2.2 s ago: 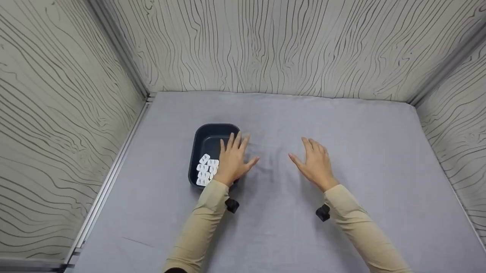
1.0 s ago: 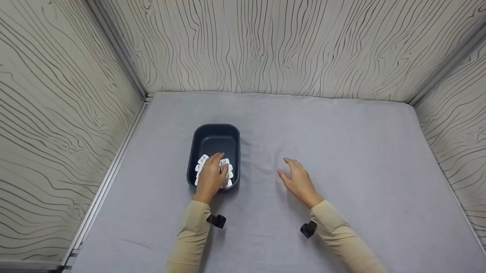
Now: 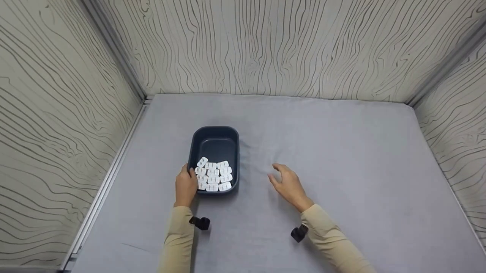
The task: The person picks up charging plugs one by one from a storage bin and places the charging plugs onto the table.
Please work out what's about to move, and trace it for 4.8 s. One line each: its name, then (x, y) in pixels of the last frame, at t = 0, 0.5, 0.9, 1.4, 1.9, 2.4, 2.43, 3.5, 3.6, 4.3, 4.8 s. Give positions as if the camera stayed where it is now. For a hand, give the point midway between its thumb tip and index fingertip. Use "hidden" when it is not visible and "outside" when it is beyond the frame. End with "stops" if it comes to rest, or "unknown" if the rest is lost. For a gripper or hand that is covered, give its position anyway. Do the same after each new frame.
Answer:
dark blue storage bin: (213, 159) (214, 159) (217, 158) (227, 156) stops
white charging plug: (222, 165) (222, 165) (222, 165) (222, 165) (222, 165) (222, 165) (222, 165) (231, 160) stops
left hand: (196, 172) (196, 174) (200, 173) (209, 171) (208, 174) stops
right hand: (276, 176) (273, 177) (270, 177) (265, 174) (253, 171) (243, 168) (242, 168) (239, 166) (239, 166) (239, 170) (240, 171)

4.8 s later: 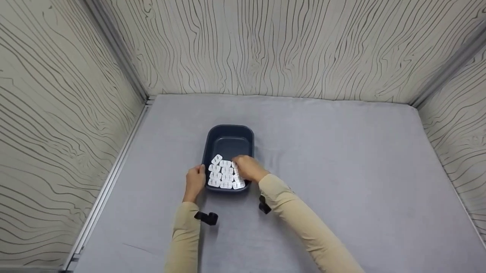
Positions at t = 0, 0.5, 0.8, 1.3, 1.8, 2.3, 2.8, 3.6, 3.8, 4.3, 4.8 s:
white charging plug: (235, 165) (234, 164) (235, 164) (234, 163) (237, 160) (240, 159) (241, 157) (250, 148) (252, 147) (261, 142) (264, 143)
right hand: (242, 172) (242, 170) (242, 170) (242, 170) (243, 167) (246, 166) (247, 164) (255, 154) (258, 152) (267, 147) (274, 148)

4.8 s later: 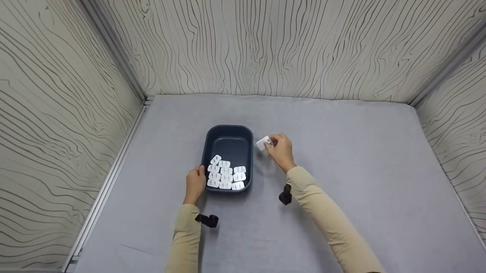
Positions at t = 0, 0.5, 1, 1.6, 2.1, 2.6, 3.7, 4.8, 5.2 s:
left hand: (209, 177) (208, 177) (209, 178) (209, 177) (209, 177) (209, 178) (210, 177) (213, 169) (215, 160)
right hand: (273, 148) (277, 150) (276, 152) (279, 153) (281, 154) (283, 155) (270, 160) (243, 173) (243, 175)

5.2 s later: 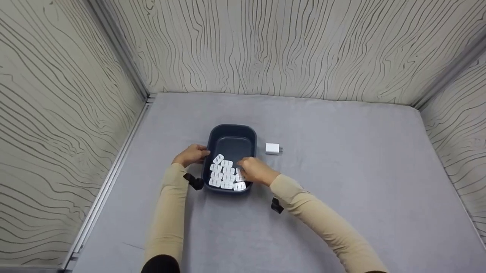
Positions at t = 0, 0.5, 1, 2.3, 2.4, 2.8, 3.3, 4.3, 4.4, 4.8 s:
white charging plug: (239, 171) (239, 171) (239, 171) (241, 170) (241, 169) (242, 168) (244, 164) (251, 157) (251, 156) (257, 155)
right hand: (246, 175) (247, 179) (246, 178) (248, 178) (247, 177) (249, 175) (251, 170) (260, 161) (261, 160) (267, 159)

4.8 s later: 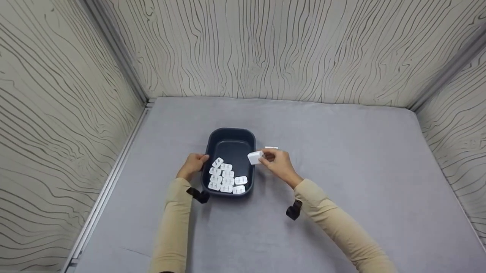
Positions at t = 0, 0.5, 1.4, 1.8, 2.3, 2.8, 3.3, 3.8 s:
white charging plug: (256, 158) (262, 157) (267, 160) stops
right hand: (266, 162) (274, 161) (279, 166) (280, 166) (284, 167) (282, 167) (282, 167) (287, 167)

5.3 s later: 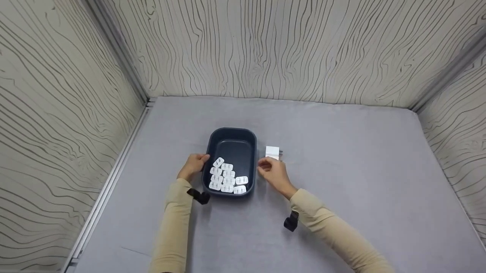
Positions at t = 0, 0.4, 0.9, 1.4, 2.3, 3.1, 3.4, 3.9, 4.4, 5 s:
right hand: (264, 173) (257, 174) (251, 177) (246, 182) (246, 188) (247, 189) (246, 189) (246, 187) (249, 187) (250, 183)

